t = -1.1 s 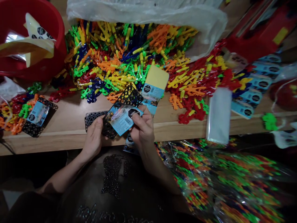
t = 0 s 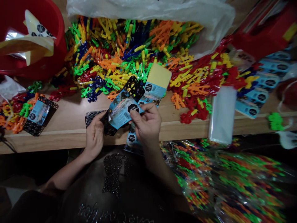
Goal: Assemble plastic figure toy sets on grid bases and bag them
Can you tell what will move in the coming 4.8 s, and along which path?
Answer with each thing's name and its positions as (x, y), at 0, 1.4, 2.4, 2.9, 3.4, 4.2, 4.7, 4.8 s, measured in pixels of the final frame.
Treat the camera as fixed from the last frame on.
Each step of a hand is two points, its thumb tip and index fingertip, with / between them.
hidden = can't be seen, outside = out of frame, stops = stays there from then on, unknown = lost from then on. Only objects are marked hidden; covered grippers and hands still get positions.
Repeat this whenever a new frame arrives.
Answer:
black plastic grid base: (123, 107) (123, 111) (73, 116) (43, 119) stops
blue label sticker: (124, 112) (123, 114) (74, 115) (44, 116) stops
blue label sticker: (154, 91) (154, 91) (154, 91) (153, 86) (161, 86) (171, 88) (222, 105) (174, 109)
yellow-backed label strip: (152, 96) (152, 96) (152, 96) (150, 102) (159, 101) (155, 101) (151, 104) (145, 103)
left hand: (99, 121)/(110, 113) (110, 118)/(114, 119) unknown
right hand: (129, 112)/(138, 113) (130, 107)/(138, 97) (143, 105)/(140, 104) (158, 83)/(155, 81) (163, 78)/(157, 75) (178, 93)/(177, 95) (223, 106)/(236, 118) (180, 112)/(201, 114)

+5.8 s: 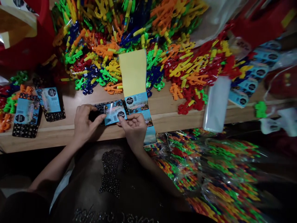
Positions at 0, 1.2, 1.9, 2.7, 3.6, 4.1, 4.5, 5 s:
black plastic grid base: (106, 113) (107, 114) (104, 114) (40, 95) stops
blue label sticker: (115, 113) (112, 114) (113, 114) (43, 89) stops
blue label sticker: (136, 102) (136, 102) (136, 102) (136, 102) (156, 87) (164, 88) (230, 103) (119, 113)
yellow-backed label strip: (136, 96) (136, 96) (136, 96) (135, 95) (155, 82) (152, 83) (149, 90) (150, 88)
left hand: (105, 114)/(97, 112) (100, 109)/(97, 111) (107, 126)/(107, 106) (122, 98)/(119, 98) (154, 79)/(148, 88) (146, 72)/(141, 80) (142, 74)/(141, 79) (97, 128)/(94, 110)
right hand: (119, 117)/(129, 118) (119, 117)/(124, 115) (126, 115)/(131, 113) (146, 96)/(146, 93) (155, 82)/(150, 87) (169, 93)/(165, 95) (222, 107)/(230, 119) (126, 115)/(136, 111)

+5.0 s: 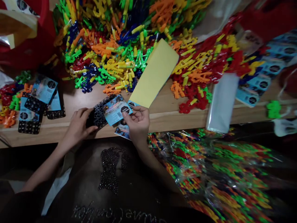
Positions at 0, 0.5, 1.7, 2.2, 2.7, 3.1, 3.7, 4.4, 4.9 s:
black plastic grid base: (103, 112) (104, 112) hidden (32, 100) stops
black plastic grid base: hidden hidden (100, 110) (100, 110) (100, 110) (100, 110) (100, 110) (102, 107) (108, 108)
blue label sticker: (116, 111) (107, 110) hidden (28, 93) stops
blue label sticker: (132, 110) (132, 110) (132, 110) (132, 110) (142, 110) (141, 110) (181, 118) (112, 112) (111, 109)
yellow-backed label strip: (148, 85) (148, 85) (148, 85) (147, 88) (155, 87) (157, 87) (155, 81) stops
right hand: (123, 113)/(133, 110) (113, 111)/(122, 108) (149, 98)/(150, 101) (144, 105)/(144, 105) (143, 102)/(139, 99) (148, 106)/(143, 107) (184, 112)/(192, 121) (117, 108)/(125, 109) (114, 106)/(126, 105)

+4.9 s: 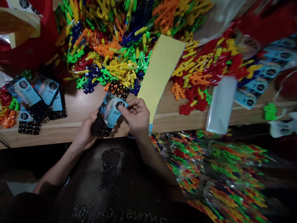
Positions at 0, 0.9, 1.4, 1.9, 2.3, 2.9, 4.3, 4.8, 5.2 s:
black plastic grid base: (110, 108) (115, 112) (110, 112) (73, 70) (75, 81) stops
blue label sticker: (137, 127) (137, 127) (137, 127) (137, 127) (137, 127) (137, 128) (197, 140) (109, 111) (109, 110)
yellow-backed label strip: (157, 84) (157, 84) (157, 84) (157, 84) (156, 81) (159, 82) (149, 85) (144, 82) (144, 82)
left hand: (98, 113)/(109, 111) (109, 121)/(114, 114) (105, 104)/(111, 108) (86, 101)/(92, 95) (133, 141)/(129, 144) (135, 127)/(135, 123) (125, 122)/(123, 124) (98, 122)/(97, 122) (104, 120)/(102, 113)
right hand: (117, 107)/(128, 106) (127, 101)/(128, 101) (128, 102)/(125, 104) (152, 107)/(152, 104) (147, 123)/(148, 118) (135, 120)/(130, 116) (176, 117)/(183, 122) (114, 109)/(121, 111) (115, 108)/(122, 111)

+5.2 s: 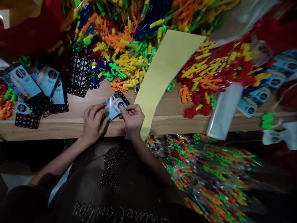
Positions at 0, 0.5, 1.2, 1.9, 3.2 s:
black plastic grid base: (110, 109) (110, 107) (113, 112) (25, 96) (34, 106)
blue label sticker: (115, 107) (115, 107) (111, 116) (11, 85) (17, 97)
yellow-backed label strip: (159, 79) (159, 79) (159, 79) (159, 79) (25, 156)
left hand: (107, 118)/(107, 110) (110, 118)/(105, 107) (114, 128)/(106, 107) (77, 93)/(37, 63) (14, 151)/(28, 143)
right hand: (120, 106)/(127, 109) (117, 107)/(128, 102) (118, 114)/(127, 104) (152, 108)/(172, 97) (116, 150)/(99, 158)

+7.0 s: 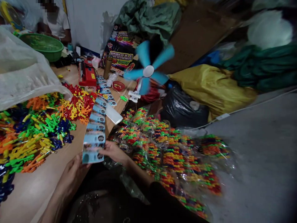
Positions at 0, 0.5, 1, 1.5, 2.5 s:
long strip of blue labels: (96, 129) (76, 144) (62, 175) (56, 184) (64, 188)
left hand: (81, 155)/(89, 154) (64, 125)/(59, 118) (42, 152)/(4, 142) (39, 176)/(14, 163) (44, 173)/(40, 167)
right hand: (99, 153)/(95, 147) (107, 176)/(105, 178) (65, 150)/(52, 136) (49, 167)/(43, 151) (51, 165)/(41, 154)

